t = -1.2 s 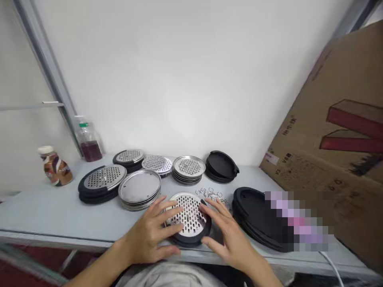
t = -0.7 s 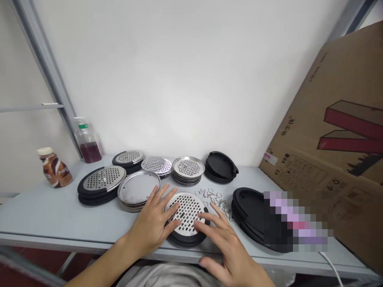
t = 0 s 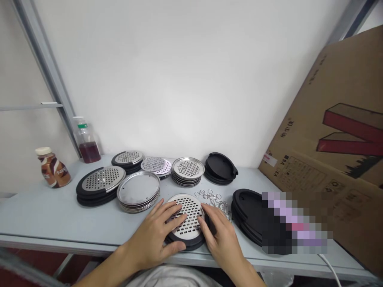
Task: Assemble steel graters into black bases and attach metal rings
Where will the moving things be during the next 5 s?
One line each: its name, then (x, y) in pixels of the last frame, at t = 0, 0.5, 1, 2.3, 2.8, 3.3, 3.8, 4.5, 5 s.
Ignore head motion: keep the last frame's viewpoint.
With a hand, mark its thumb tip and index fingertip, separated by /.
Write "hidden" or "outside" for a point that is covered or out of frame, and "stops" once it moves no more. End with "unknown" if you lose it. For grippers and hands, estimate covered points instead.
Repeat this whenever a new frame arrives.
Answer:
steel grater in black base: (186, 221) (182, 221) (181, 221) (179, 205) (183, 219) (186, 224) (183, 224) stops
left hand: (182, 247)/(188, 218) (179, 230)/(188, 209) (177, 227)/(187, 210) (172, 215)/(176, 200) (170, 211)/(169, 194) (172, 216)/(175, 202) (165, 215)/(169, 203) (206, 206)/(204, 203) (206, 210)/(207, 203)
right hand: (202, 219)/(200, 205) (196, 244)/(191, 231) (215, 204)/(213, 206) (214, 199)/(207, 196) (205, 201)/(201, 197) (207, 202)/(202, 196) (213, 200)/(209, 199) (221, 197)/(216, 194) (218, 197)/(215, 194)

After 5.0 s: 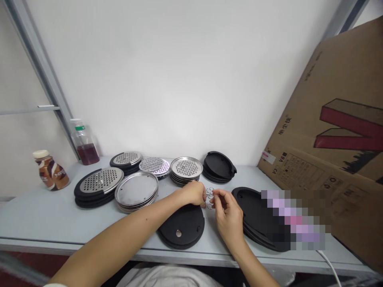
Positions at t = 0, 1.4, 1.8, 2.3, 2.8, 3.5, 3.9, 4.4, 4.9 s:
small metal ring: (212, 194) (181, 191) (186, 194) (186, 194) (185, 193) (181, 198) (183, 198) stops
left hand: (205, 210)/(205, 203) (177, 193)/(180, 192) (182, 198)/(182, 196) (179, 198)/(184, 197) (176, 198)/(179, 202) (181, 199)/(179, 206) (181, 199)/(184, 202) (182, 201)/(186, 195) (181, 202)/(187, 197)
right hand: (216, 196)/(213, 193) (186, 192)/(182, 190) (193, 199)/(191, 196) (194, 200)/(187, 190) (193, 200)/(186, 193) (188, 205)/(180, 196) (189, 204)/(181, 198) (191, 200)/(182, 199) (188, 202)/(181, 203)

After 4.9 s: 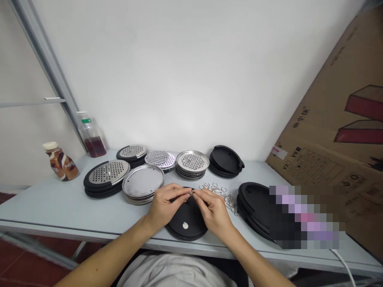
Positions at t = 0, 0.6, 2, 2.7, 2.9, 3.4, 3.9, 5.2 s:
steel grater in black base: (186, 217) (186, 217) (187, 215) (185, 230) stops
left hand: (188, 195)/(194, 190) (183, 189)/(185, 187) (186, 187)/(191, 186) (182, 195)/(186, 196) (181, 195)/(186, 197) (181, 195)/(186, 196) (181, 195)/(186, 196) (182, 199)/(192, 197)
right hand: (195, 195)/(187, 196) (192, 197)/(186, 197) (196, 188)/(190, 188) (195, 198)/(187, 197) (195, 199)/(186, 198) (196, 199)/(185, 196) (196, 200)/(186, 199) (195, 201)/(188, 204)

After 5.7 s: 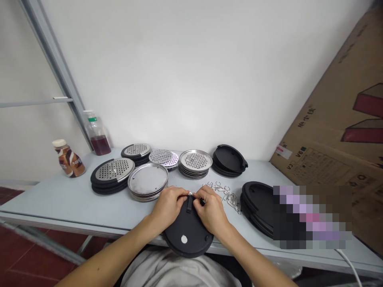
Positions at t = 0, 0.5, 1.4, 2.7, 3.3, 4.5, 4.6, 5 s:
steel grater in black base: (188, 227) (187, 227) (186, 227) (187, 227) (187, 228) (187, 226) (188, 224) (187, 202)
small metal ring: (191, 194) (190, 193) (190, 194) (194, 193) (193, 194) (202, 194) (203, 193) hidden
left hand: (184, 197)/(192, 196) (185, 192)/(190, 192) (183, 194)/(188, 194) (190, 204)/(194, 188) (188, 206)/(191, 189) (174, 253)/(209, 226) (173, 251)/(208, 223) (178, 192)/(177, 178)
right hand: (198, 198)/(195, 205) (199, 199)/(193, 201) (199, 199)/(192, 200) (201, 197)/(195, 191) (202, 199)/(195, 194) (206, 189)/(204, 187) (206, 188)/(205, 187) (209, 182)/(198, 188)

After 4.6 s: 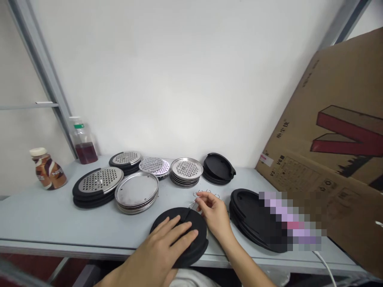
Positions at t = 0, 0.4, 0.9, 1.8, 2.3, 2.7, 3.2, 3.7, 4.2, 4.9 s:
steel grater in black base: (179, 237) (178, 213) (188, 220) (104, 164) (102, 175) stops
round steel tray: (137, 190) (137, 190) (137, 190) (137, 190) (137, 190) (137, 190) (137, 190) (139, 189) (165, 202) (179, 214)
left hand: (162, 268)/(199, 234) (169, 202)/(169, 188) (178, 215)/(179, 201) (92, 157)/(99, 157) (95, 163)/(98, 165) unknown
right hand: (197, 197)/(196, 196) (200, 192)/(190, 198) (197, 197)/(197, 188) (196, 196)/(194, 190) (192, 201)/(189, 196) (191, 202)/(188, 199) (190, 205)/(187, 203) (188, 212)/(183, 209) (203, 207)/(193, 201) (206, 202)/(199, 197)

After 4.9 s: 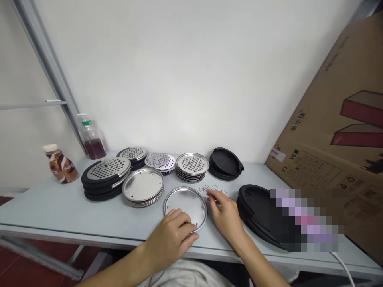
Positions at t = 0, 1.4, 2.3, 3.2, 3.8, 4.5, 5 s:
perforated steel grater disc: (157, 161) (161, 160) (159, 157) (158, 153) (180, 205) (186, 211) (187, 210)
left hand: (195, 234)/(198, 233) (166, 168)/(162, 156) (164, 160)/(159, 158) (167, 155)/(164, 154) (185, 221)/(186, 214) (181, 225)/(186, 228) (192, 219)/(197, 204)
right hand: (212, 198)/(205, 192) (206, 203)/(199, 202) (206, 202)/(199, 201) (206, 202)/(200, 198) (208, 200)/(201, 194) (206, 202)/(200, 198) (204, 202)/(198, 198)

